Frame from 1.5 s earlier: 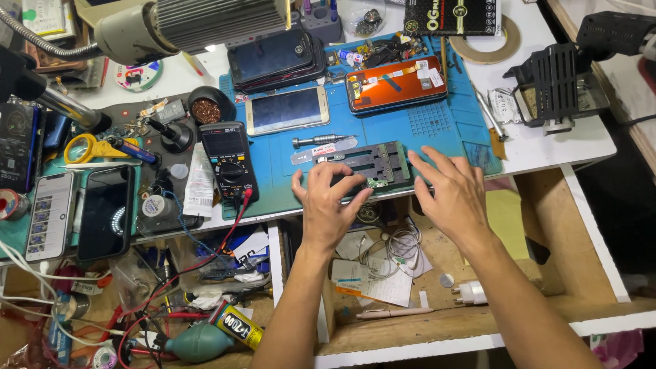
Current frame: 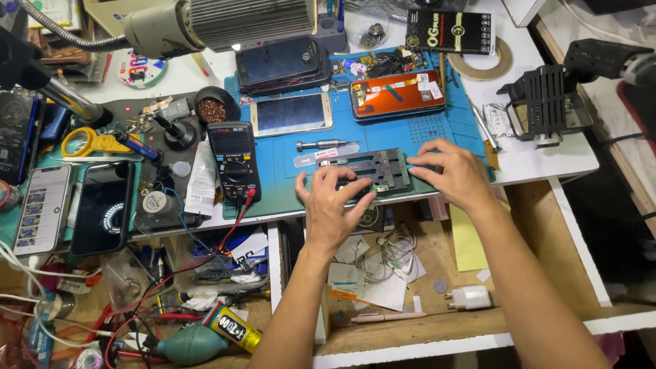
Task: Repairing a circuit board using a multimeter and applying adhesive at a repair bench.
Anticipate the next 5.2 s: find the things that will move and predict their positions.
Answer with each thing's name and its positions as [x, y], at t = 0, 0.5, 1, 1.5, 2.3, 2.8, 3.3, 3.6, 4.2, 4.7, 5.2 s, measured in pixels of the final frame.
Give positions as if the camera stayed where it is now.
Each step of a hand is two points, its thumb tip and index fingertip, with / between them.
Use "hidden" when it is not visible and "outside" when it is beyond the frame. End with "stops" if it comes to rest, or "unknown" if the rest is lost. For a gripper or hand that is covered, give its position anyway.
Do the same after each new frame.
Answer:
left hand: [373, 194]/[368, 184] [373, 195]/[365, 179] [372, 196]/[365, 179] [373, 199]/[366, 180] [376, 202]/[383, 192] [382, 193]/[381, 186] [381, 193]/[381, 188] [381, 192]/[381, 189] [383, 193]/[381, 183] [384, 189]/[383, 183] [386, 187]/[385, 182]
right hand: [415, 170]/[409, 161] [414, 176]/[408, 161] [412, 173]/[409, 161] [413, 171]/[410, 165] [415, 172]/[412, 156] [414, 172]/[411, 159] [413, 171]/[410, 163] [411, 170]/[408, 163] [416, 167]/[413, 158] [418, 159]/[412, 157] [421, 155]/[413, 157]

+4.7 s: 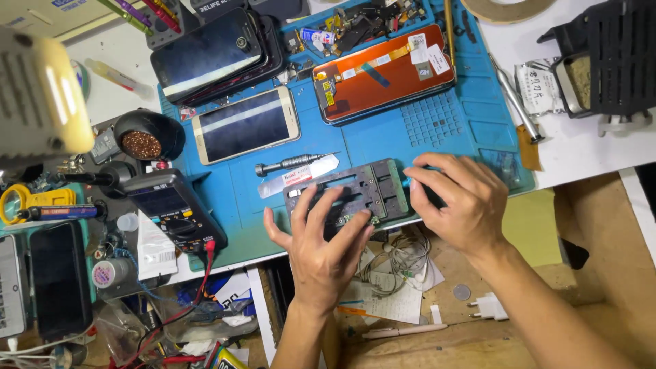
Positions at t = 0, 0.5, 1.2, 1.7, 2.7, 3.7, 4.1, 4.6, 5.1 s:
left hand: [369, 224]/[367, 218] [372, 222]/[369, 216] [368, 220]/[364, 216] [368, 221]/[363, 217] [367, 225]/[365, 222] [347, 238]/[350, 224] [363, 227]/[361, 214] [366, 227]/[361, 214] [372, 232]/[371, 228]
right hand: [414, 174]/[405, 173] [417, 169]/[407, 171] [406, 172]/[409, 176] [403, 172]/[409, 172] [412, 187]/[406, 180] stops

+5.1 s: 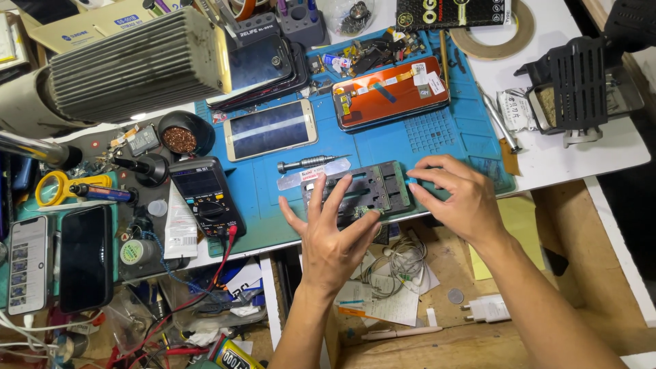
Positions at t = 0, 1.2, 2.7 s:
gray circuit board clamp with blue knob: [357, 194] [352, 207] [355, 200]
left hand: [378, 222]/[377, 217] [344, 217]/[352, 234] [317, 214]/[324, 204]
right hand: [412, 182]/[408, 175] [428, 165]/[421, 154] [400, 211]/[402, 168]

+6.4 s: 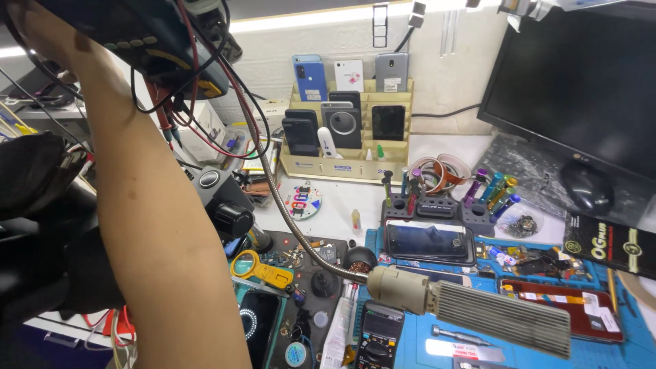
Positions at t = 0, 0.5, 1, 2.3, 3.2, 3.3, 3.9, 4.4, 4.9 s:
yellowish flux syringe: [356, 218] [356, 218] hidden hidden [345, 310] [363, 363] outside outside outside
silver precision screwdriver: [459, 335] [459, 335] [459, 335] [459, 335] [459, 335] [459, 335] [459, 335] [465, 334] [499, 353]

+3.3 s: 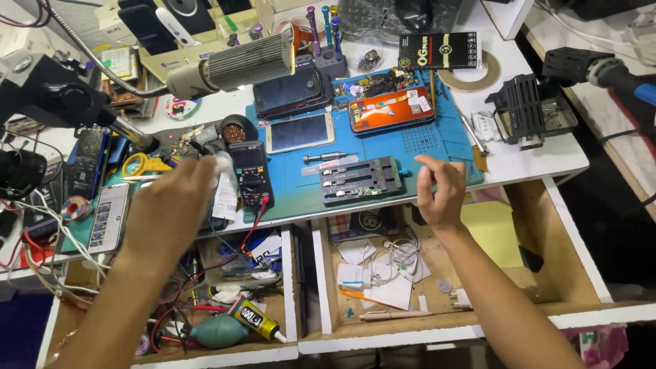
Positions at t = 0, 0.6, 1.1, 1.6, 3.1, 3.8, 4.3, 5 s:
yellowish flux syringe: [218, 164] [436, 165] [427, 169] [423, 170] [446, 171] [455, 174] [452, 175] [459, 175]
silver precision screwdriver: [325, 157] [325, 157] [331, 151] [328, 133] [300, 159] stops
metal tweezers: [142, 178] [142, 178] [142, 178] [142, 178] hidden hidden hidden [134, 240]
left hand: [201, 182]/[210, 173] [327, 163]/[337, 145] [318, 156]/[320, 153] [314, 147]/[314, 139] [66, 218]/[80, 202] [120, 181]/[137, 178] [123, 172]/[129, 169] [147, 258]/[160, 254]
right hand: [422, 170]/[413, 160] [421, 164]/[420, 170] [415, 165]/[416, 179] [409, 166]/[411, 179] [424, 169]/[414, 171] [436, 166]/[426, 170] [434, 167]/[425, 172] [449, 165]/[431, 168]

